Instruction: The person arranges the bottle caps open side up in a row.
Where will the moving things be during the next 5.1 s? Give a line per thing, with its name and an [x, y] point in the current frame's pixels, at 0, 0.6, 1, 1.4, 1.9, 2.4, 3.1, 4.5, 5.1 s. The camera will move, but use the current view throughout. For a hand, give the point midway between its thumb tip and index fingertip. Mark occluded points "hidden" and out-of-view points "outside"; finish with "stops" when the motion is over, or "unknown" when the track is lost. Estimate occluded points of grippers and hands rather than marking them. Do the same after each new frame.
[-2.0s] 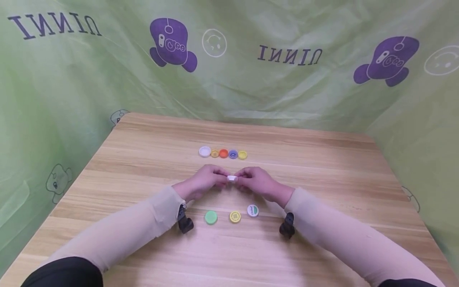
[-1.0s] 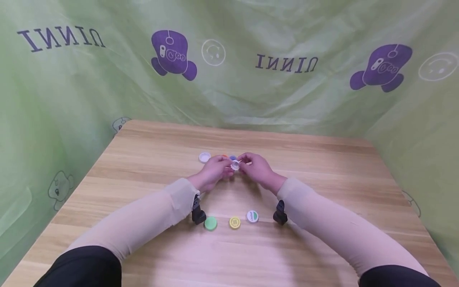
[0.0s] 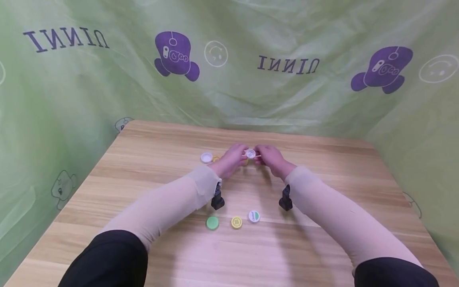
green bottle cap: [212, 222] [212, 222] [212, 222] [212, 222] [212, 222] [212, 222] [211, 222] [217, 195] [224, 172]
left hand: [247, 147] [256, 152] [257, 154] [244, 149] [238, 153] [220, 180] [204, 217] [215, 198] [221, 173]
right hand: [255, 150] [258, 156] [258, 157] [256, 158] [256, 158] [228, 188] [215, 224] [220, 199] [227, 175]

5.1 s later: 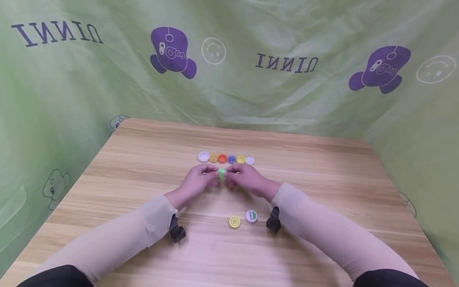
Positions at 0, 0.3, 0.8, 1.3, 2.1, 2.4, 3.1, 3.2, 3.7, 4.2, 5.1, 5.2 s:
green bottle cap: [222, 171] [228, 164] [238, 155] [247, 151] [260, 158] stops
left hand: [218, 172] [223, 162] [233, 152] [243, 147] [259, 149] [264, 153] [254, 149] [250, 148] [246, 152] [249, 187] [248, 215] [248, 216]
right hand: [224, 175] [231, 162] [243, 150] [254, 148] [267, 152] [268, 154] [267, 156] [266, 156] [264, 158] [257, 180] [258, 217] [257, 218]

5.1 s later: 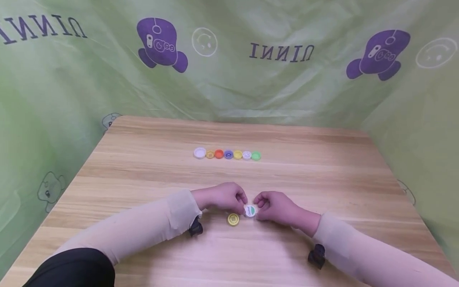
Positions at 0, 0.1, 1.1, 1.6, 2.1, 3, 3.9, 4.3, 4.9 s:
white bottle cap with green label: [250, 210] [251, 210] [248, 181] [248, 173] [249, 163] [261, 154] [271, 156] [268, 157] [264, 157]
left hand: [245, 212] [246, 212] [247, 184] [245, 174] [244, 160] [258, 146] [274, 149] [261, 140] [246, 140]
right hand: [256, 213] [255, 214] [252, 187] [252, 172] [256, 160] [268, 148] [277, 152] [270, 156] [269, 156]

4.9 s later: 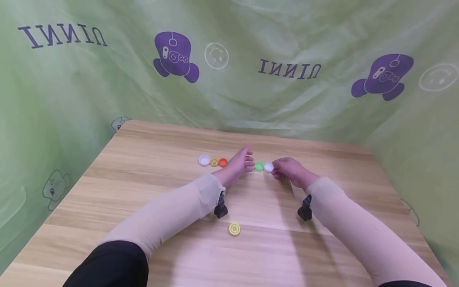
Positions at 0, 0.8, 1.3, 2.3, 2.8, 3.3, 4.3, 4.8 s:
yellow bottle cap with printed top: [235, 229] [235, 229] [235, 229] [234, 225] [238, 201] [241, 179] [261, 165] [274, 163]
left hand: [251, 150] [236, 200] [232, 224] [233, 228] [238, 206] [239, 175] [259, 158] [275, 158]
right hand: [273, 166] [251, 206] [243, 229] [236, 230] [241, 206] [246, 180] [269, 157] [282, 156]

